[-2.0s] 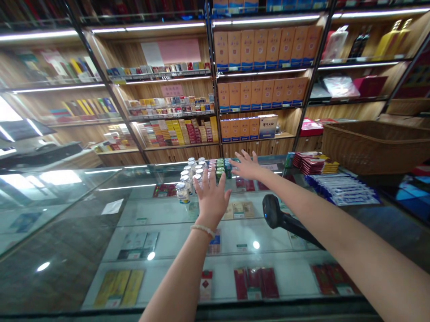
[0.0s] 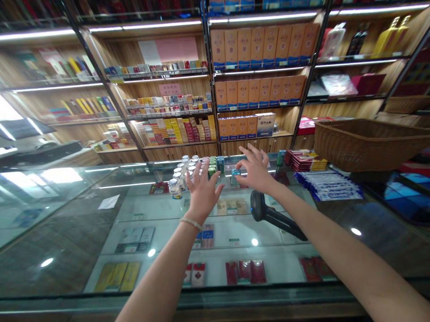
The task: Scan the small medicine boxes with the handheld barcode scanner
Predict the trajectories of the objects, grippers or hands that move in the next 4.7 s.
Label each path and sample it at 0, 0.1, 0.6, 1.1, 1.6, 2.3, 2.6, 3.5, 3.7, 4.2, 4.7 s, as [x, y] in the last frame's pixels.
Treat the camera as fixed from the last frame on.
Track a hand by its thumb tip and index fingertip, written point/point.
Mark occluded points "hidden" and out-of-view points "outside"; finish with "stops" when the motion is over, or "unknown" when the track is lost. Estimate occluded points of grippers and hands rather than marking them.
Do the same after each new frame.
small green and blue box: [235, 177] [237, 177] [234, 179] [231, 179] [227, 174] [226, 175] stops
left hand: [221, 185]/[220, 175] [222, 185]/[221, 176] [227, 186]/[227, 179] [226, 185]/[225, 182] [224, 178]/[219, 177] [224, 179]/[218, 177] [223, 179]/[218, 176] [224, 183]/[223, 178] [224, 184]/[222, 179] stops
right hand: [238, 175]/[238, 172] [238, 175]/[239, 172] [235, 179]/[236, 175] [235, 182]/[232, 173] [231, 185]/[233, 176] [237, 180]/[237, 175] [237, 178]/[238, 174] [239, 176]/[239, 172] [238, 175]/[237, 170] [236, 173]/[234, 168] [228, 173]/[233, 171]

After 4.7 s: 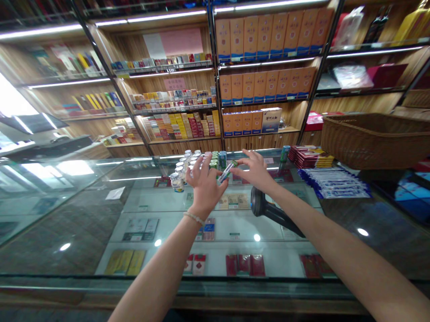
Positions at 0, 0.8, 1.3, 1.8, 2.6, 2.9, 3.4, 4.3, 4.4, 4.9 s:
small green and blue box: [226, 173] [237, 182] [238, 184] [228, 176] [241, 177] [239, 176] [238, 177] [229, 171] stops
black handheld barcode scanner: [271, 210] [271, 210] [271, 210] [271, 210] [271, 210] [271, 210] [271, 210] [269, 191] [266, 195] [266, 203]
left hand: [225, 179]/[221, 177] [227, 181]/[232, 171] [229, 185]/[235, 174] [225, 178]/[223, 173] [231, 183]/[229, 178] [231, 182]/[229, 178] [229, 183]/[229, 179] [221, 179]/[220, 175] stops
right hand: [228, 167]/[233, 166] [234, 182]/[235, 174] [232, 187]/[233, 179] [234, 185]/[233, 168] [250, 178]/[248, 172] [260, 205]/[264, 175] [259, 216]/[265, 185] [263, 205]/[258, 197] [263, 212]/[255, 199] [264, 221]/[255, 201]

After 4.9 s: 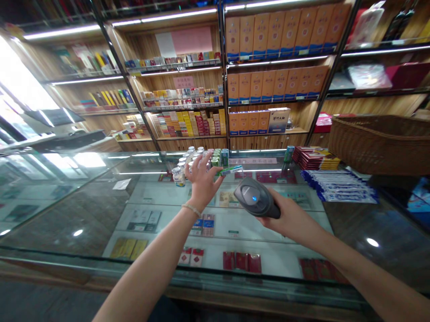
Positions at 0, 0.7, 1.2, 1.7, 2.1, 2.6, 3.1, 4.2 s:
small green and blue box: [230, 169] [231, 169] [231, 168] [231, 168] [231, 168] [231, 168] [232, 168] [239, 168]
left hand: [223, 175]/[222, 172] [223, 176]/[222, 172] [222, 174]/[221, 171] [222, 173]/[220, 170] [222, 174]/[221, 170] [222, 173]/[221, 170] [224, 173]/[223, 170] [236, 179]/[231, 174]
right hand: [259, 218]/[253, 198] [261, 217]/[259, 195] [265, 210]/[262, 191] [263, 212]/[260, 196] [262, 212]/[259, 196] [251, 214]/[252, 190] [253, 203]/[257, 175] [245, 167]/[246, 163]

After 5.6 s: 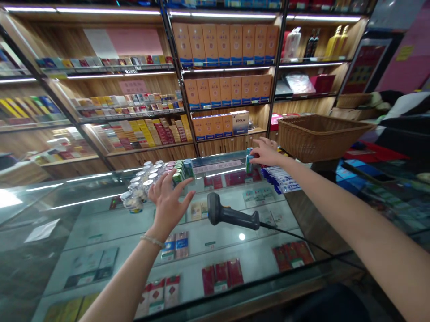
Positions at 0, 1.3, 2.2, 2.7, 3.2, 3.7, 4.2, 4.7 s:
small green and blue box: [249, 164] [255, 160] [254, 155] stops
left hand: [192, 189]/[191, 180] [249, 161]/[250, 155] [248, 156]/[250, 152] stops
right hand: [249, 161]/[250, 157] [256, 159]/[256, 155] [255, 153]/[253, 152] stops

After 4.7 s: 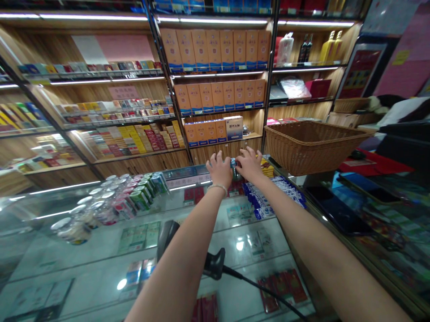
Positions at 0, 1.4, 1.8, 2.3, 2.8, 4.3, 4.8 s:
left hand: [230, 169]/[230, 162] [158, 191]/[156, 171] [146, 212]/[151, 199] [146, 226]/[153, 218] [143, 223]/[147, 215] [140, 221]/[145, 213] [140, 221]/[145, 212]
right hand: [237, 165]/[236, 162] [217, 173]/[217, 162] [214, 191]/[216, 180] [213, 207]/[215, 199] [211, 207]/[213, 201] [162, 195]/[157, 179] [159, 192]/[157, 185]

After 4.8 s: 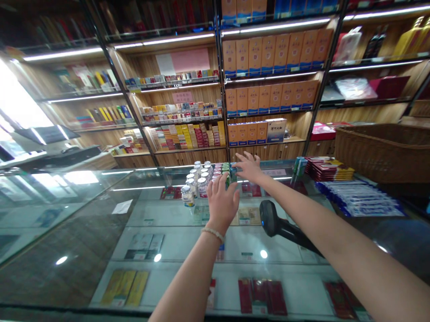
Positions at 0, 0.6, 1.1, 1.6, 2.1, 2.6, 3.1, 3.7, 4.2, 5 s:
small green and blue box: [234, 172] [234, 171] [258, 183] [265, 175] [269, 178] [261, 183] [262, 185] [261, 189] stops
left hand: [236, 190]/[237, 185] [238, 190]/[238, 184] [242, 190]/[242, 185] [245, 190]/[245, 184] [248, 191]/[246, 185] [257, 196]/[250, 182] [254, 194]/[250, 186] [249, 193]/[246, 189] [251, 193]/[248, 192] [255, 197]/[250, 192]
right hand: [236, 173]/[232, 168] [238, 174]/[237, 172] [257, 178]/[256, 175] [269, 170]/[270, 168] [275, 172]/[276, 172] [270, 175]/[271, 174] [272, 180]/[272, 180] [276, 191]/[272, 183] stops

